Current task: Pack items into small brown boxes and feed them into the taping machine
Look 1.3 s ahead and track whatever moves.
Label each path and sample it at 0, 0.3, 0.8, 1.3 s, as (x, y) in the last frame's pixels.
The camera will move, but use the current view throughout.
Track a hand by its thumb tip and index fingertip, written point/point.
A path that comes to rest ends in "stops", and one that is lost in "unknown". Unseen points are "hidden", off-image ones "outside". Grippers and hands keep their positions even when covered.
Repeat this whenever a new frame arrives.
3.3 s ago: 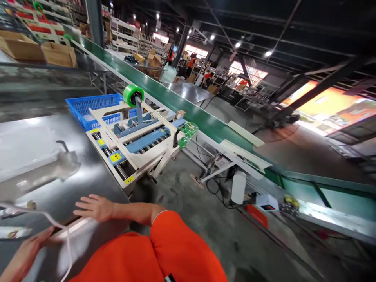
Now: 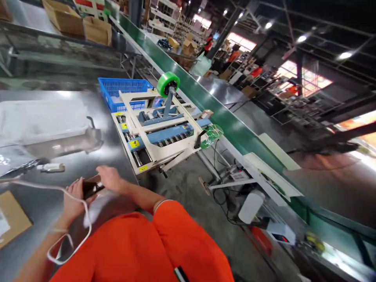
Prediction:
small white-labelled bottle: (99, 186) (96, 187) (90, 188) hidden
left hand: (92, 193)/(85, 176) (94, 190)/(86, 177) (87, 189)/(87, 187) (94, 199)/(86, 185)
right hand: (95, 181)/(95, 181) (94, 192)/(95, 190) (103, 190)/(102, 193) (102, 194)/(96, 183)

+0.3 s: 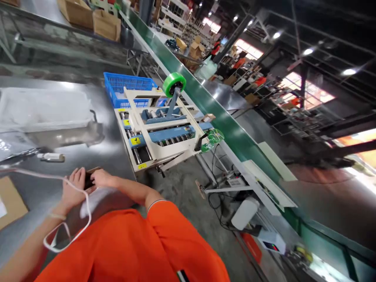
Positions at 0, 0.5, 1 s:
left hand: (94, 182)/(87, 168) (88, 179)/(87, 177) (93, 190)/(86, 175)
right hand: (94, 183)/(95, 182) (102, 183)/(101, 185) (101, 186)/(96, 175)

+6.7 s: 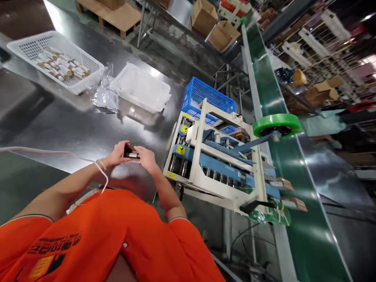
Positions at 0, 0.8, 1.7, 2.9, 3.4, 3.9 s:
small brown cardboard box: (132, 153) (134, 152) (133, 154) hidden hidden (319, 226)
right hand: (140, 153)/(136, 149) (134, 155)/(133, 157) (134, 162)/(135, 149) (148, 173)/(150, 168) unknown

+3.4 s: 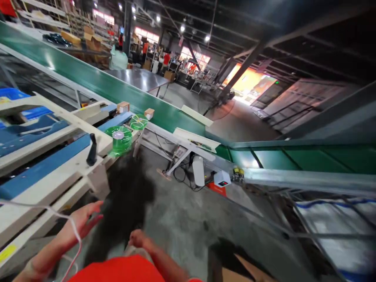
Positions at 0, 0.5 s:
left hand: (100, 214)/(108, 199) (158, 151)/(160, 146)

